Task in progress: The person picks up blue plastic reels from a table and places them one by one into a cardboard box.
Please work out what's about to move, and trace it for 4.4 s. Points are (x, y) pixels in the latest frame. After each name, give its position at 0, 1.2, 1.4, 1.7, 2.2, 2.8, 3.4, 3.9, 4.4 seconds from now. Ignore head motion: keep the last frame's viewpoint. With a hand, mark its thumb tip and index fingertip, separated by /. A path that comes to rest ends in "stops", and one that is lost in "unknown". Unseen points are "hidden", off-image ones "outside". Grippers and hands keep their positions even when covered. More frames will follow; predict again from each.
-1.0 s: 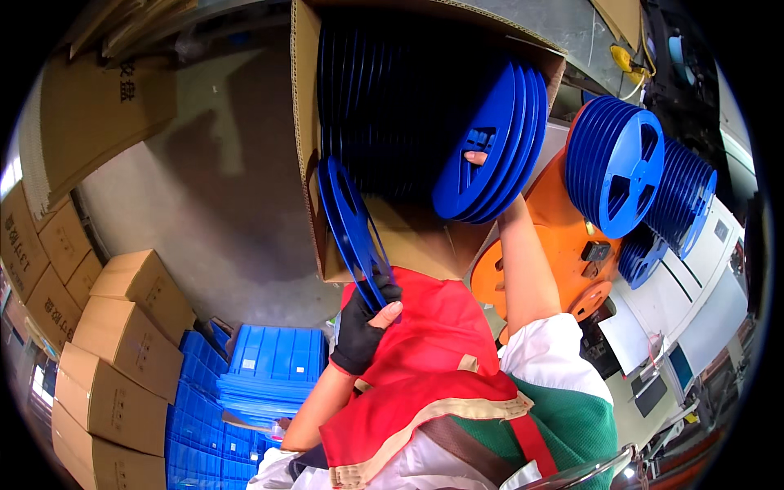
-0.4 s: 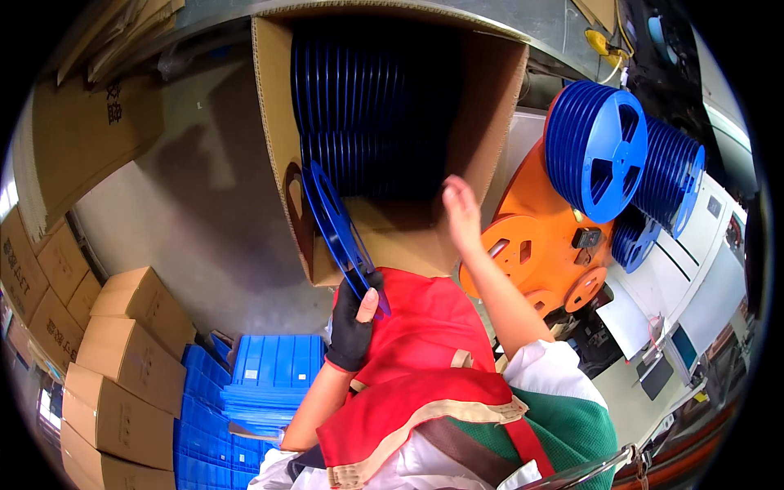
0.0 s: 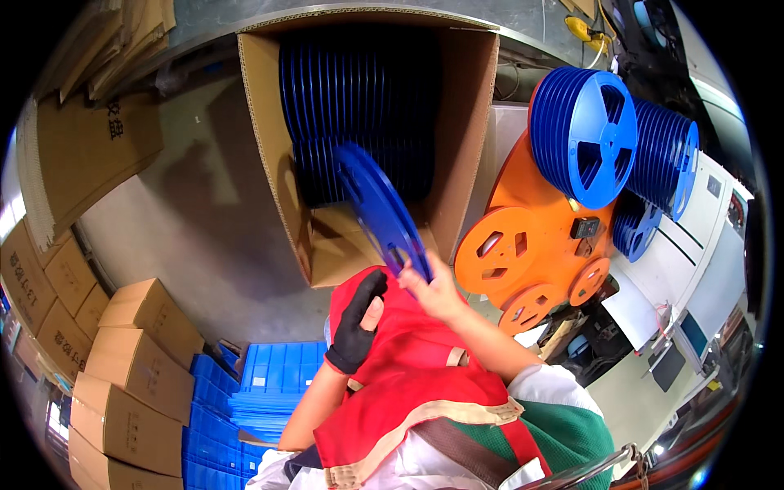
blue plastic reel: (604, 138) (603, 140) (603, 140) (640, 151) (517, 139) (451, 214) (417, 236) (273, 317) (262, 331)
open cardboard box: (368, 149) (368, 149) (368, 149) (368, 149) (357, 151) (354, 136) (307, 171) (280, 251) (274, 236)
left hand: (377, 300)/(376, 276) (351, 297)/(354, 288) (353, 293)/(355, 284) (352, 287)/(354, 278) (321, 273)/(316, 265) (267, 116)/(247, 128) (246, 235)/(244, 249) (273, 319)/(284, 326) (291, 323)/(291, 326)
right hand: (400, 276)/(406, 264) (564, 166)/(593, 169) (565, 170)/(583, 165) (629, 243)/(623, 220) (586, 221)/(574, 218) (517, 267)/(501, 268) (481, 251)/(456, 256) (321, 315)/(328, 308) (283, 341)/(297, 331)

